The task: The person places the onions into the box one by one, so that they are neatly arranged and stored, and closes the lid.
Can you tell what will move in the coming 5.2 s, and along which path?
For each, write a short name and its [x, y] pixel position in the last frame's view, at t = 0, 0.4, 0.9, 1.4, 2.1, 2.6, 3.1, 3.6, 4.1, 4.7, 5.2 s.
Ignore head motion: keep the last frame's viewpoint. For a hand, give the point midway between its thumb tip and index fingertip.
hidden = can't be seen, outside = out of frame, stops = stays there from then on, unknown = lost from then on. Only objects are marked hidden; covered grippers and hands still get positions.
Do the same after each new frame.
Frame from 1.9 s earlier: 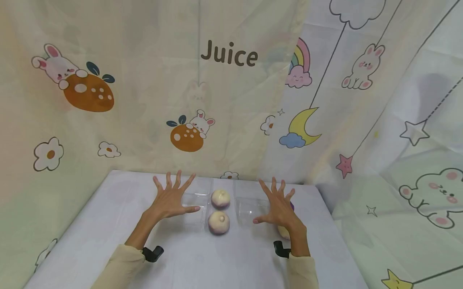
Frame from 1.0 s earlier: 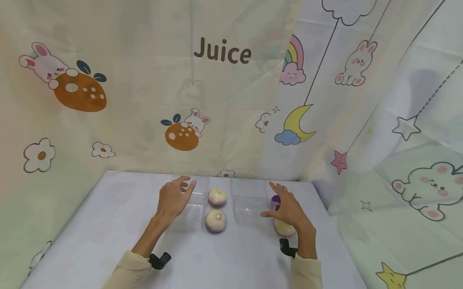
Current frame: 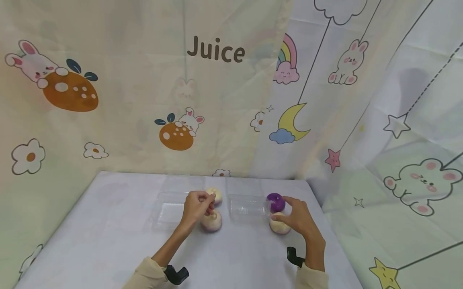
left hand: [215, 201] [221, 200] [228, 200] [231, 203] [233, 203] [233, 209] [234, 215] [233, 217] [233, 217] [233, 219] [233, 221]
right hand: [280, 209] [282, 214] [283, 219] [284, 223] stops

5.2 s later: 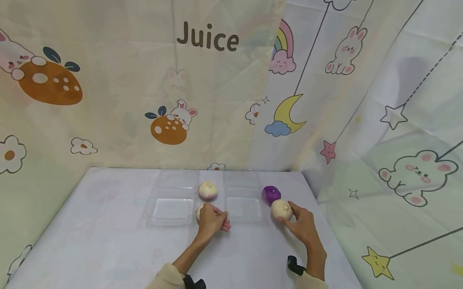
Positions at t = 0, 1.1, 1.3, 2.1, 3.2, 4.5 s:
cream-white onion: [281, 210] [277, 207] [277, 207] [272, 206] [262, 205] [253, 205]
right hand: [287, 211] [282, 207] [281, 206] [277, 206] [264, 206] [255, 206]

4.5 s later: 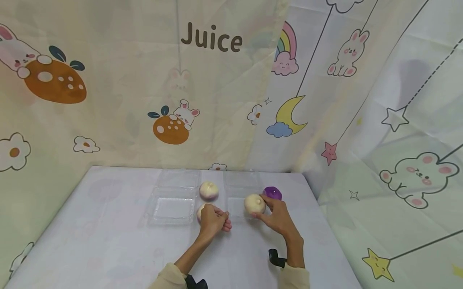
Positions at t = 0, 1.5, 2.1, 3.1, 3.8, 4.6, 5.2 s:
cream-white onion: [255, 205] [243, 205] [242, 205] [239, 205] stops
right hand: [256, 206] [246, 206] [244, 206] [241, 206] stops

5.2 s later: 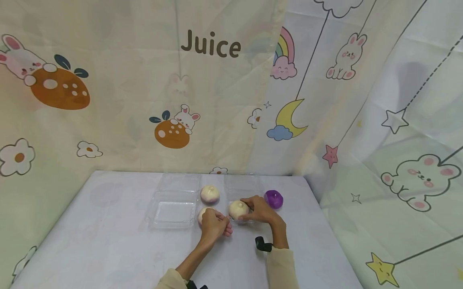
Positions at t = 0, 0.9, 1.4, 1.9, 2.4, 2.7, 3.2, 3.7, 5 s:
right hand: [240, 211] [242, 209] [245, 205] [249, 202] [255, 200] [258, 200] [263, 197] [269, 196] [279, 197]

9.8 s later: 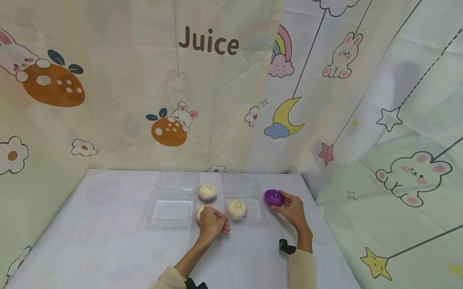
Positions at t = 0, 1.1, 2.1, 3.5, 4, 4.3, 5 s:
purple onion: [273, 198] [275, 197] [274, 196] [264, 198] [260, 199] [259, 201] [257, 202]
right hand: [277, 200] [280, 198] [279, 198] [268, 199] [264, 201] [262, 202] [260, 204]

